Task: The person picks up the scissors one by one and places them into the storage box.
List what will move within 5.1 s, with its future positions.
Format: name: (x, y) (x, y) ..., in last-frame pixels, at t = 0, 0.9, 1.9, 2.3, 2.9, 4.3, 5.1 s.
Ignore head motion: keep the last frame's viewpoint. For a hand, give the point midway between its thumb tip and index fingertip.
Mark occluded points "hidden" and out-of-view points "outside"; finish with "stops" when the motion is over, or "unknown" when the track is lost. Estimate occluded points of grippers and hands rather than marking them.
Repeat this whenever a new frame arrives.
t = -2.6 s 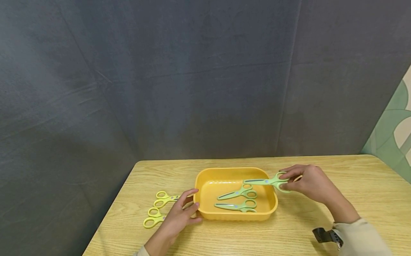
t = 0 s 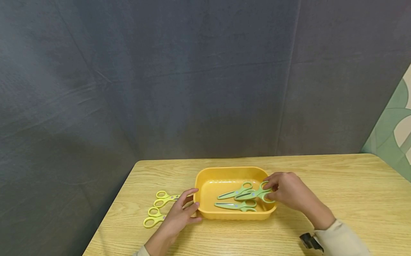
light green scissors: (256, 193) (246, 196) (241, 197) (240, 197) (238, 198) stops
right hand: (268, 195) (259, 196) (254, 197) (253, 198) (249, 198) (267, 174) (275, 180)

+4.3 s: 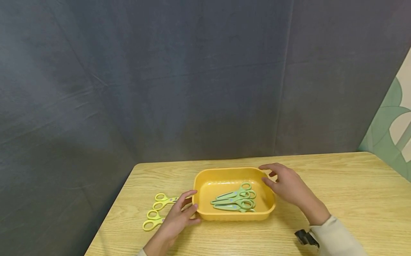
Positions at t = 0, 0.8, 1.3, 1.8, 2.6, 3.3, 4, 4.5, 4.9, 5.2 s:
left hand: (202, 198) (202, 198) (202, 198) (202, 198) (202, 198) (202, 198) (203, 198) (202, 198) (198, 196) (188, 190)
right hand: (265, 174) (273, 180) (272, 183) (272, 183) (272, 183) (273, 187) stops

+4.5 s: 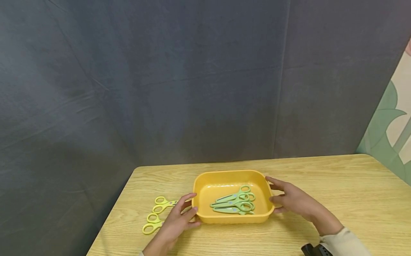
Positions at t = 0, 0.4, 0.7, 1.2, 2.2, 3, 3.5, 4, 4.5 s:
left hand: (202, 201) (197, 198) (187, 193) (164, 186) (155, 216) (157, 223) stops

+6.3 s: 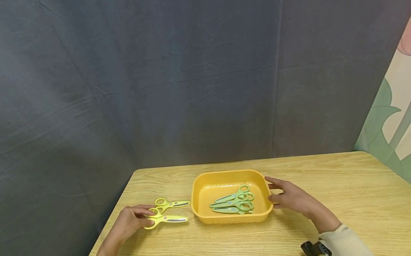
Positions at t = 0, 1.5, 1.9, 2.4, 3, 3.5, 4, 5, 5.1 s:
yellow scissors: (163, 218) (166, 215) (165, 214) (166, 214) (165, 213) (164, 212) (164, 212) (175, 210) (175, 209)
left hand: (160, 220) (163, 216) (162, 214) (163, 214) (163, 213) (162, 213) (162, 213) (172, 213) (173, 212)

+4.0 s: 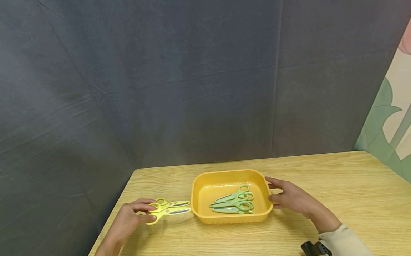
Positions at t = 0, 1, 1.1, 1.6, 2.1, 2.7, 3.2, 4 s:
yellow scissors: (164, 212) (175, 210) (175, 209) (185, 205) (192, 199) (198, 192) (208, 185) (208, 186)
left hand: (162, 213) (171, 213) (172, 212) (182, 208) (188, 200) (195, 193) (204, 185) (205, 187)

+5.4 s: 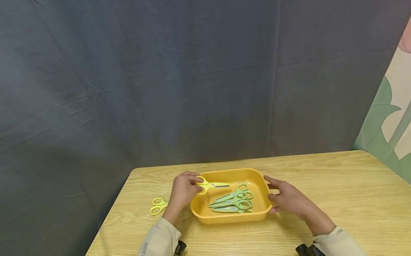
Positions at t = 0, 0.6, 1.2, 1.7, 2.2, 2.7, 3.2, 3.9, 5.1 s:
left hand: (208, 186) (210, 185) (212, 186) (212, 185) (212, 182) (212, 181) (210, 178) (182, 176) (160, 199)

